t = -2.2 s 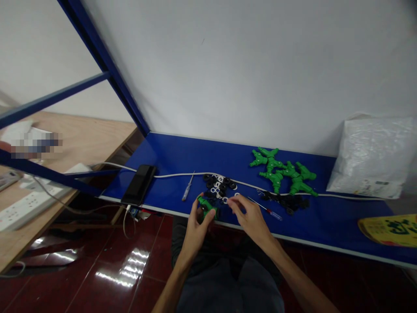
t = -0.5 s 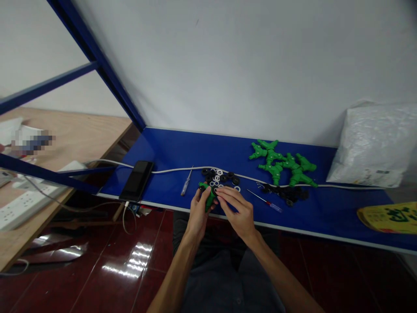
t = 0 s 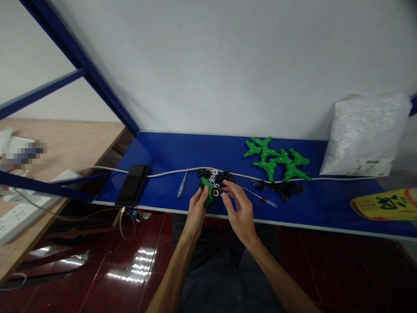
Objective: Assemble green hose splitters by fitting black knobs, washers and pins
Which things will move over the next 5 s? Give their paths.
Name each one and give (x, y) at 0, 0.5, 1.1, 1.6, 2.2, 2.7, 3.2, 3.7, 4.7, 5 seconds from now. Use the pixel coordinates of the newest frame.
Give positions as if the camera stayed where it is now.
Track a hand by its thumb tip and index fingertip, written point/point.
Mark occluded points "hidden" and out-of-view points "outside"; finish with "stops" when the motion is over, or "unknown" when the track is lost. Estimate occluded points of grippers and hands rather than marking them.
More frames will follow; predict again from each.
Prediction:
green hose splitter with black knobs: (208, 190) (214, 187) (213, 187) (218, 180) (198, 149) stops
green hose splitter: (268, 168) (268, 168) (268, 168) (268, 168) (268, 168) (268, 168) (268, 168) (268, 166) (241, 197) (241, 200)
left hand: (208, 186)/(210, 185) (213, 187)/(216, 186) (213, 189)/(213, 185) (223, 180)/(223, 175) (204, 144)/(198, 142) unknown
right hand: (222, 197)/(219, 184) (222, 195)/(219, 189) (220, 194)/(218, 190) (227, 186)/(225, 182) (246, 199)/(238, 197) unknown

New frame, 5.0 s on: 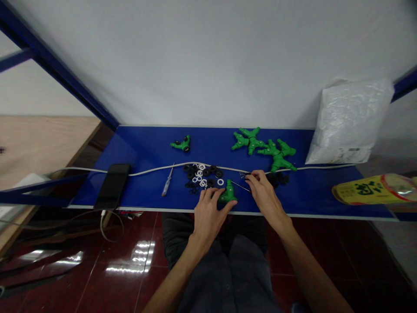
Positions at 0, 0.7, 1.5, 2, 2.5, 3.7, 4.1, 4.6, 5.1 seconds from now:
black knob: hidden (251, 190) (248, 198) (234, 190) hidden hidden hidden hidden hidden
left hand: (234, 201)/(226, 189) (234, 205)/(230, 191) (232, 203)/(229, 190) (234, 205)/(229, 191) (233, 205)/(228, 192) (231, 202)/(227, 191) (231, 203)/(235, 186) stops
right hand: (248, 180)/(242, 179) (256, 189)/(247, 185) (251, 194)/(245, 192) (236, 194)/(231, 188) (231, 190)/(233, 196) (231, 186)/(233, 190) (232, 194)/(232, 195) (246, 179)/(242, 177) (245, 179)/(240, 180)

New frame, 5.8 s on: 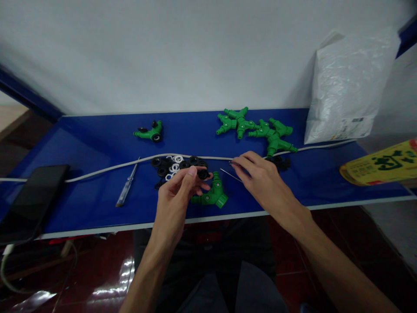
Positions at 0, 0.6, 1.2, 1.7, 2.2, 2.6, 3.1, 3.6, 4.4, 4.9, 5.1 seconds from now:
green hose splitter: (214, 195) (214, 195) (219, 194) (220, 194) (221, 195) (219, 192) (207, 195) (205, 200) stops
black knob: (203, 174) (213, 180) hidden hidden hidden hidden (217, 185) stops
left hand: (197, 167)/(206, 170) (220, 189)/(215, 172) (222, 187)/(219, 176) (220, 190)/(226, 179) (220, 187)/(223, 179) (221, 187)/(224, 169) (221, 204)/(210, 182) (224, 206)/(214, 184) (223, 203)/(215, 186) (219, 200)/(214, 186) (222, 202)/(213, 184)
right hand: (234, 166)/(229, 166) (228, 191)/(226, 177) (221, 205)/(220, 196) (222, 204)/(222, 197) (222, 205)/(221, 196) (222, 205)/(223, 194) (236, 169)/(230, 168) (229, 171)/(229, 171) (217, 187)/(211, 180) (214, 188)/(206, 186) (218, 183)/(211, 180)

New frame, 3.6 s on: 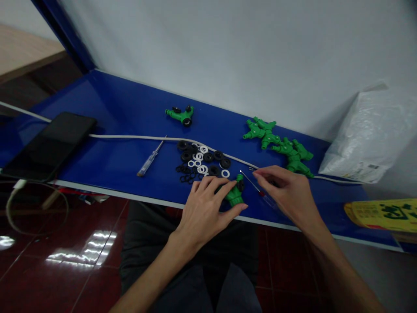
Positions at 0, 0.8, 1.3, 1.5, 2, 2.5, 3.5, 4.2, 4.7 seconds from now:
screwdriver with red and clear handle: (261, 193) (261, 193) (261, 193) (261, 193) (261, 193) (261, 193) (261, 193) (281, 176) (274, 179)
left hand: (244, 205)/(237, 182) (242, 202)/(237, 184) (238, 198)/(235, 184) (242, 201)/(236, 182) (240, 201)/(236, 183) (240, 201)/(236, 184) (241, 202)/(233, 176) (243, 188)/(243, 177) (244, 188)/(243, 177)
right hand: (254, 174)/(252, 175) (241, 186)/(236, 178) (240, 186)/(230, 182) (247, 182)/(240, 178) (246, 183)/(238, 178) (249, 196)/(234, 183) (261, 190)/(261, 182) (293, 183)/(277, 176) (291, 185)/(272, 179)

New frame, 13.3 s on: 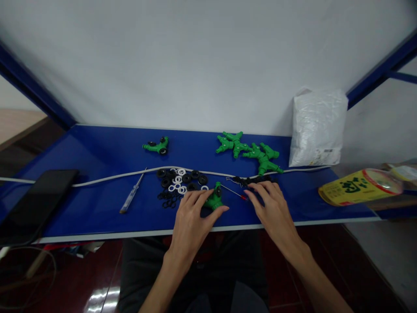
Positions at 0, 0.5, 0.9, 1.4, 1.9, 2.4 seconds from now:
green hose splitter: (214, 200) (212, 200) (212, 201) (205, 202) stops
black knob: hidden (250, 179) (235, 186) (206, 200) (206, 201) hidden
left hand: (224, 206)/(215, 190) (203, 210)/(199, 195) (204, 210)/(202, 194) (202, 209)/(204, 199) stops
right hand: (246, 191)/(244, 185) (244, 180)/(244, 177) (237, 186)/(233, 190) (209, 204)/(204, 201) (208, 204)/(205, 209) (212, 208)/(202, 201)

